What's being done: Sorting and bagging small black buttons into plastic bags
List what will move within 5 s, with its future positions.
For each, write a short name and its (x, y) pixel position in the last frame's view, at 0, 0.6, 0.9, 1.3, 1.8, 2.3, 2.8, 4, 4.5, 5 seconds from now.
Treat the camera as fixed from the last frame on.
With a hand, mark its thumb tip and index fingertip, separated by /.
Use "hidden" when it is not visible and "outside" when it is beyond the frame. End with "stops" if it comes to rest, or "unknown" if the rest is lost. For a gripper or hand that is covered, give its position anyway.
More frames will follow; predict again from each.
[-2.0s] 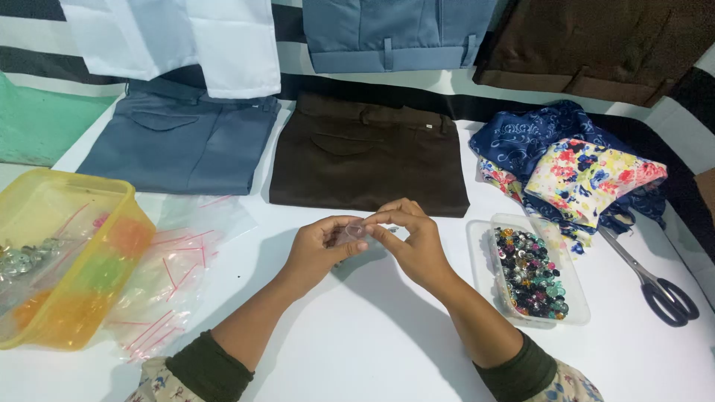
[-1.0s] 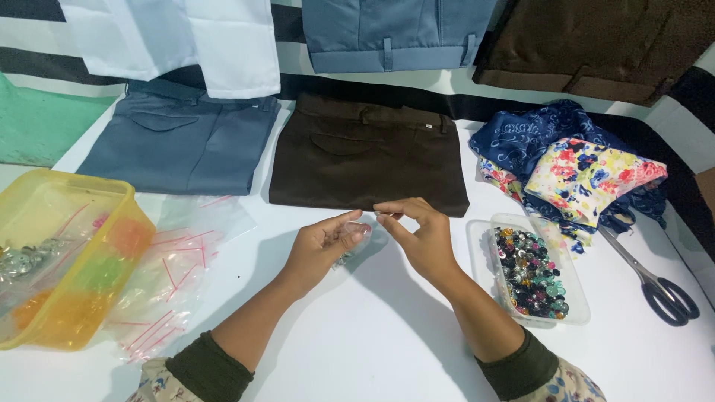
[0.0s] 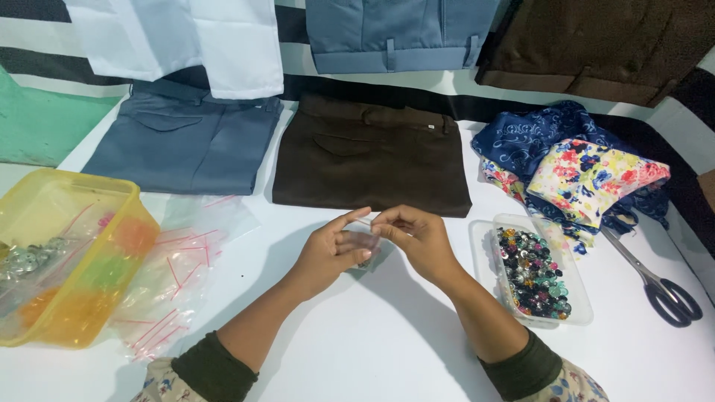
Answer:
small zip bag of silvery buttons: (364, 243) (343, 252) (269, 266) (110, 271) outside outside hidden hidden hidden hidden
left hand: (371, 257)/(368, 210) (348, 241)/(351, 235) (264, 255)/(273, 243) (81, 294)/(66, 274) outside outside (16, 258)/(12, 273) (503, 257)/(505, 252) (495, 256)/(510, 248) (507, 260)/(512, 257)
right hand: (370, 229)/(370, 222) (353, 246)/(359, 210) (271, 270)/(264, 256) (128, 254)/(131, 247) (8, 289)/outside (33, 302)/(25, 320) (147, 234)/(105, 240) (539, 261)/(530, 248) (524, 267)/(521, 247) (525, 269)/(520, 257)

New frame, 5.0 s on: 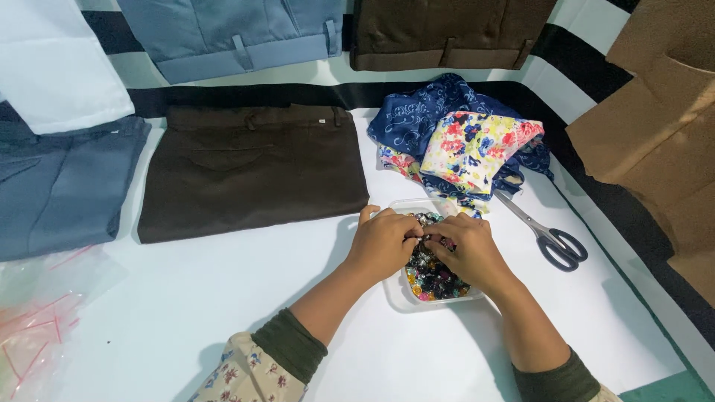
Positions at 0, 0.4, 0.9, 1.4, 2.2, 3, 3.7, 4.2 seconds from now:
small black button: hidden hidden hidden hidden hidden (278, 255) (263, 261) (263, 257)
left hand: (413, 240)/(417, 236) (412, 236)/(421, 229) (417, 233)/(425, 218) (419, 236)/(423, 232) (415, 243)/(419, 242) (271, 258)/(274, 255) (253, 261)/(259, 254) (346, 252)/(353, 236)
right hand: (430, 245)/(425, 234) (435, 243)/(426, 230) (437, 238)/(427, 221) (430, 250)/(430, 241) (425, 250)/(426, 245) (284, 264)/(284, 262) (276, 257)/(274, 253) (405, 205)/(399, 197)

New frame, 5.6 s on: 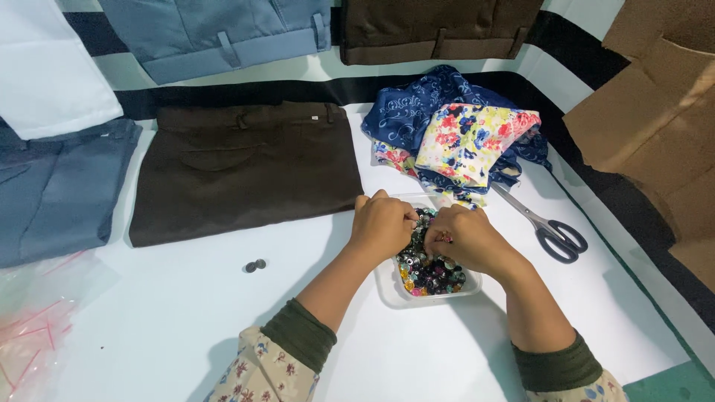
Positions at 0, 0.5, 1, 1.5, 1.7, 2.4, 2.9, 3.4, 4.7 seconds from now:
small black button: hidden hidden hidden hidden hidden (421, 226) (329, 233) (249, 277) (248, 275)
small black button: hidden hidden hidden hidden hidden hidden (364, 226) (260, 267) (262, 270)
left hand: (409, 222)/(412, 222) (408, 234)/(415, 233) (410, 235)/(411, 234) (414, 238)/(412, 238) (417, 240)/(415, 240) (422, 226)/(419, 227) (322, 241)/(324, 239) (240, 283)/(240, 285) (403, 268)/(405, 262)
right hand: (428, 249)/(427, 245) (430, 233)/(427, 230) (432, 228)/(425, 226) (433, 227)/(425, 225) (436, 228)/(428, 224) (438, 216)/(429, 210) (372, 228)/(364, 230) (263, 266)/(266, 267) (433, 245)/(427, 235)

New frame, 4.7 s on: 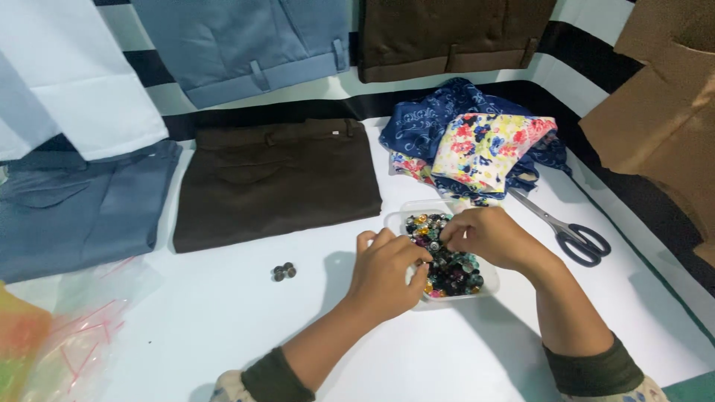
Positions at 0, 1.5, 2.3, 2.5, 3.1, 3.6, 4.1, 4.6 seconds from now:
small black button: hidden (441, 233) (275, 262) (271, 271) (276, 286) stops
small black button: hidden (450, 240) (304, 254) (295, 269) (290, 283) stops
left hand: (423, 269)/(425, 263) (437, 239)/(444, 232) (274, 272)/(277, 262) (264, 277)/(269, 272) (266, 277)/(266, 268) (327, 261)/(334, 251) (449, 272)/(449, 270) (440, 271)/(439, 260)
right hand: (452, 247)/(446, 238) (452, 247)/(451, 240) (313, 257)/(310, 255) (301, 269)/(298, 271) (298, 279)/(300, 275) (392, 209)/(387, 199) (460, 258)/(454, 250) (454, 281)/(454, 257)

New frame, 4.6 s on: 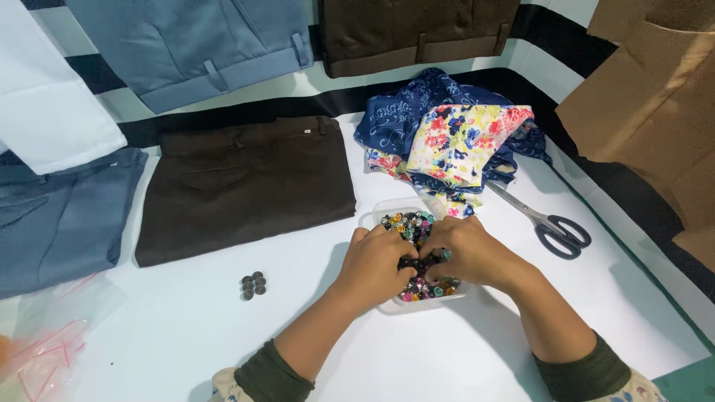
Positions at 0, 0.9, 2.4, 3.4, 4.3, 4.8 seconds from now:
left hand: (411, 271)/(410, 260) (402, 258)/(406, 255) (404, 266)/(405, 261) (404, 266)/(404, 262) (408, 258)/(407, 260) (305, 283)/(307, 285)
right hand: (426, 281)/(425, 256) (421, 258)/(416, 251) (424, 268)/(420, 255) (423, 264)/(425, 257) (424, 243)/(422, 239) (413, 228)/(414, 231)

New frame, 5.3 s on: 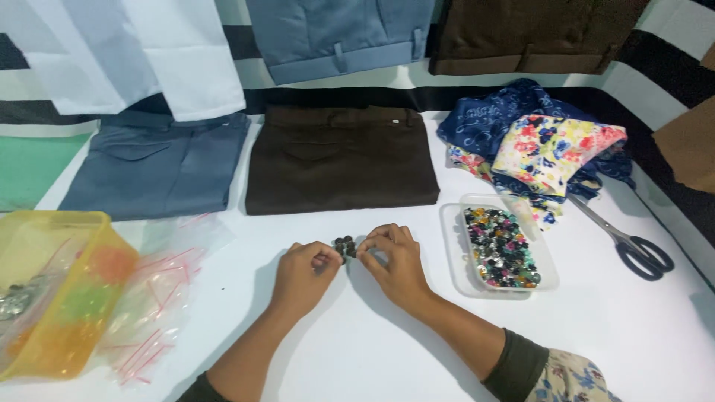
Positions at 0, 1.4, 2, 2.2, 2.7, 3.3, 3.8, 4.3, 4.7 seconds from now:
empty clear zip bag: hidden (131, 364) (138, 363) (133, 349) (236, 271) (314, 225) (318, 240) stops
left hand: (338, 264)/(336, 262) (144, 381)/(129, 348) (134, 362)/(120, 374) (139, 359)/(111, 343) (223, 270)/(227, 275) (310, 227)/(303, 235) (322, 245)/(313, 244) (330, 247)/(324, 213) (329, 247)/(324, 218)
right hand: (364, 253)/(364, 254) (167, 351)/(143, 345) (160, 341)/(157, 342) (162, 327)/(145, 331) (249, 264)/(239, 253) (320, 229)/(318, 228) (322, 242)/(318, 234) (322, 237)/(324, 224) (325, 238)/(327, 216)

